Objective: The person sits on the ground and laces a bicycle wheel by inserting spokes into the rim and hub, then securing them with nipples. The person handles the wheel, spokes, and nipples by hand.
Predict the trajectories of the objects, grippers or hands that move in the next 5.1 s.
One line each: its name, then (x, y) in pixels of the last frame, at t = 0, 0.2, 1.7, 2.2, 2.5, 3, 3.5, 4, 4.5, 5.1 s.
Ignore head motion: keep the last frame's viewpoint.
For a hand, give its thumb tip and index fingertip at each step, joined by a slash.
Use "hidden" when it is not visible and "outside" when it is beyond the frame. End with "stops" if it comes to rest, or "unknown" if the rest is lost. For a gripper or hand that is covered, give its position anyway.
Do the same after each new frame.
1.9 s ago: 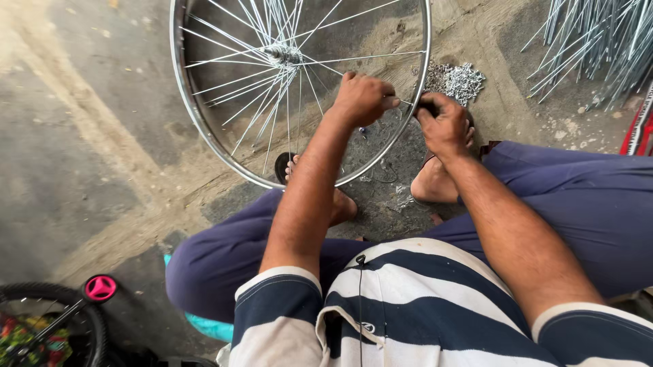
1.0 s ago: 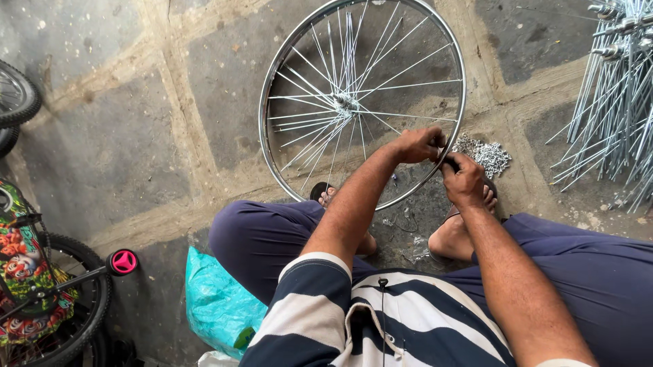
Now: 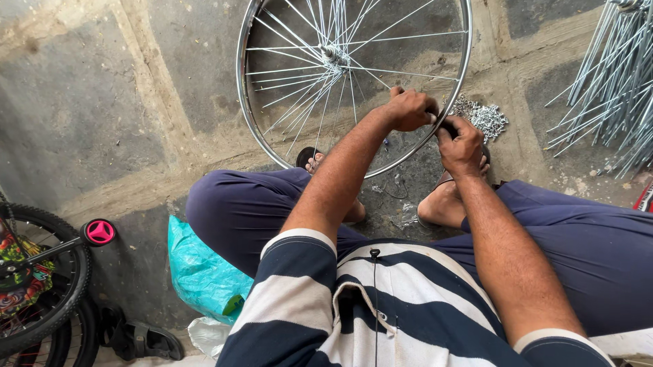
silver spoked bicycle wheel: (348, 61) (349, 59) (346, 60) (346, 59) (346, 59) (343, 57) (338, 55) (341, 58) (369, 74) (373, 72)
left hand: (434, 121)/(433, 120) (434, 117)/(427, 122) (441, 102)/(439, 103) (437, 108)/(437, 108) (440, 109)/(438, 106) (426, 85)/(422, 83) (361, 86)/(337, 86) (397, 76)/(384, 74) (418, 130)/(407, 122) (252, 40)/(249, 40)
right hand: (440, 128)/(443, 120) (436, 132)/(442, 122) (422, 131)/(444, 96) (424, 130)/(444, 95) (422, 130)/(441, 97) (421, 130)/(445, 96) (411, 130)/(441, 95) (420, 133)/(450, 102) (466, 128)/(487, 115) (468, 128)/(480, 120)

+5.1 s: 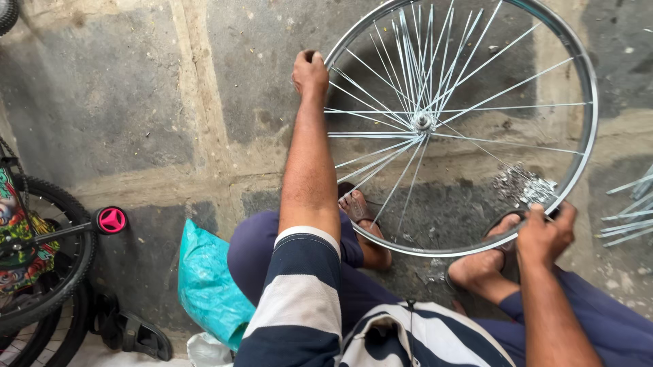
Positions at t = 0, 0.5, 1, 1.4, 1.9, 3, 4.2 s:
silver spoked bicycle wheel: (447, 122) (442, 121) (441, 124) (440, 124) (438, 127) (434, 138) (432, 136)
left hand: (319, 54)/(314, 52) (337, 60)/(337, 50) (336, 66)/(337, 56) (330, 74)/(324, 71) (346, 53)/(342, 47) (385, 35)/(390, 31) (420, 18)/(428, 21)
right hand: (537, 208)/(552, 202) (539, 207)/(551, 208) (537, 213)/(552, 209) (536, 214)/(551, 207) (532, 214)/(547, 210) (532, 213)/(546, 215) (530, 207)/(543, 207)

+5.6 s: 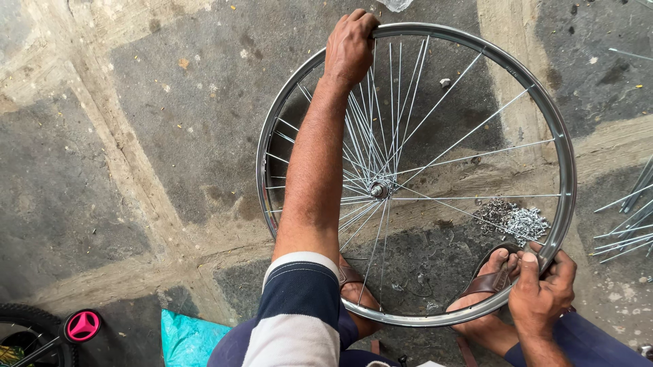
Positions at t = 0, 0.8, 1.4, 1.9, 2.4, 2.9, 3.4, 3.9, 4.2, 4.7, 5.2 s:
silver spoked bicycle wheel: (406, 178) (404, 180) (402, 176) (404, 174) (403, 174) (405, 170) (410, 162) (407, 158) (410, 162) (413, 155) (406, 151)
left hand: (370, 29)/(374, 28) (409, 20)/(423, 21) (467, 30)/(474, 37) (465, 32)/(478, 33) (465, 27)/(479, 31) (519, 58)/(534, 67) (544, 61)/(558, 54) (526, 207)/(525, 193) (523, 194)/(521, 181) (523, 187)/(521, 175) (391, 193)/(382, 179)
right hand: (529, 255)/(544, 250) (528, 255)/(543, 247) (525, 252)/(539, 242) (525, 250)/(538, 243) (526, 249)/(536, 240) (529, 245)/(542, 239) (524, 238)/(542, 230) (520, 219)/(543, 205) (518, 223)/(551, 203) (512, 220)/(541, 192) (497, 202)/(552, 180)

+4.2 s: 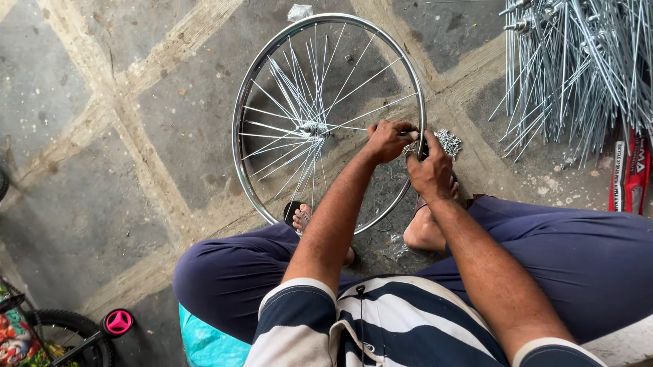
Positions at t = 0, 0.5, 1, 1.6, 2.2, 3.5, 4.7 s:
left hand: (416, 137)/(415, 132) (413, 132)/(413, 127) (323, 160)/(313, 150) (370, 152)/(373, 159) (316, 143)/(327, 147) (357, 174)/(360, 182) (404, 181)/(400, 185)
right hand: (410, 151)/(426, 130) (408, 153)/(420, 128) (401, 150)/(428, 119) (372, 202)/(369, 177) (375, 213)/(361, 184) (382, 212)/(365, 181) (454, 122)/(462, 116)

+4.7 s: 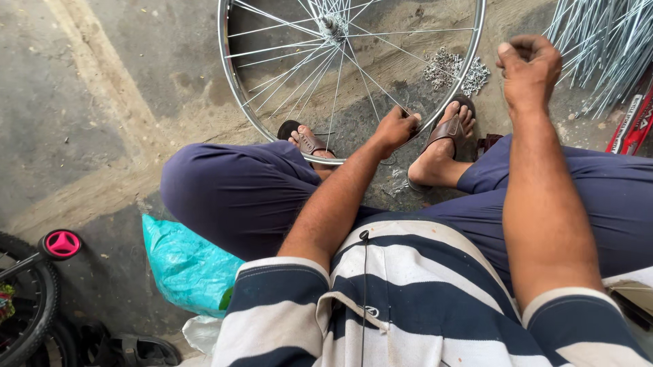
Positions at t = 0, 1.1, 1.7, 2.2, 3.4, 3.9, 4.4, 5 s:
silver spoked bicycle wheel: (347, 37) (330, 37) (328, 36) (326, 35) (332, 65) (323, 55) (329, 37) (331, 40)
left hand: (419, 116)/(413, 120) (416, 114)/(411, 113) (415, 112)/(410, 112) (416, 112)/(410, 113) (418, 99)/(415, 105) (419, 102)/(419, 106) (418, 105)/(421, 102) (420, 100)/(419, 97)
right hand: (499, 47)/(508, 41) (422, 76)/(427, 75) (420, 71)/(420, 63) (424, 68)/(426, 63) (495, 47)/(493, 44) (459, 94)/(463, 89) (424, 104)/(427, 96) (429, 106)/(428, 96)

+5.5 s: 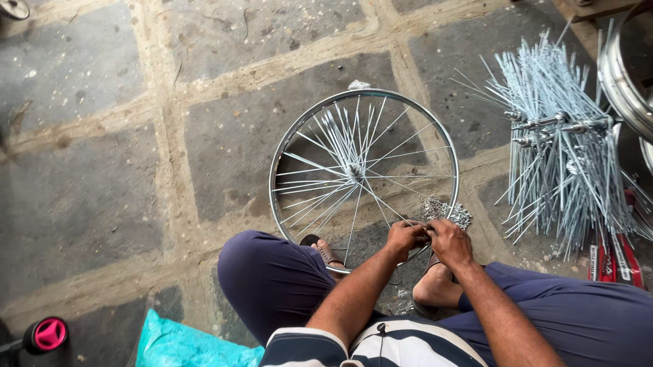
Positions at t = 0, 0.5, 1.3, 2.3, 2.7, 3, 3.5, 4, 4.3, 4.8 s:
silver spoked bicycle wheel: (361, 178) (350, 167) (354, 195) (357, 185) stops
left hand: (423, 226)/(425, 226) (416, 215)/(420, 211) (421, 223)/(420, 233) (430, 232)/(426, 234) (434, 232)/(430, 238) (434, 234)/(430, 240) (432, 234)/(430, 235) (430, 235)/(426, 237) stops
right hand: (430, 231)/(430, 225) (432, 213)/(439, 208) (431, 240)/(436, 234) (429, 238)/(430, 233) (438, 243)/(439, 238) (477, 223)/(482, 219) (450, 228)/(457, 227) (445, 221)/(450, 219) (436, 220)/(440, 217) (439, 216)/(441, 212)

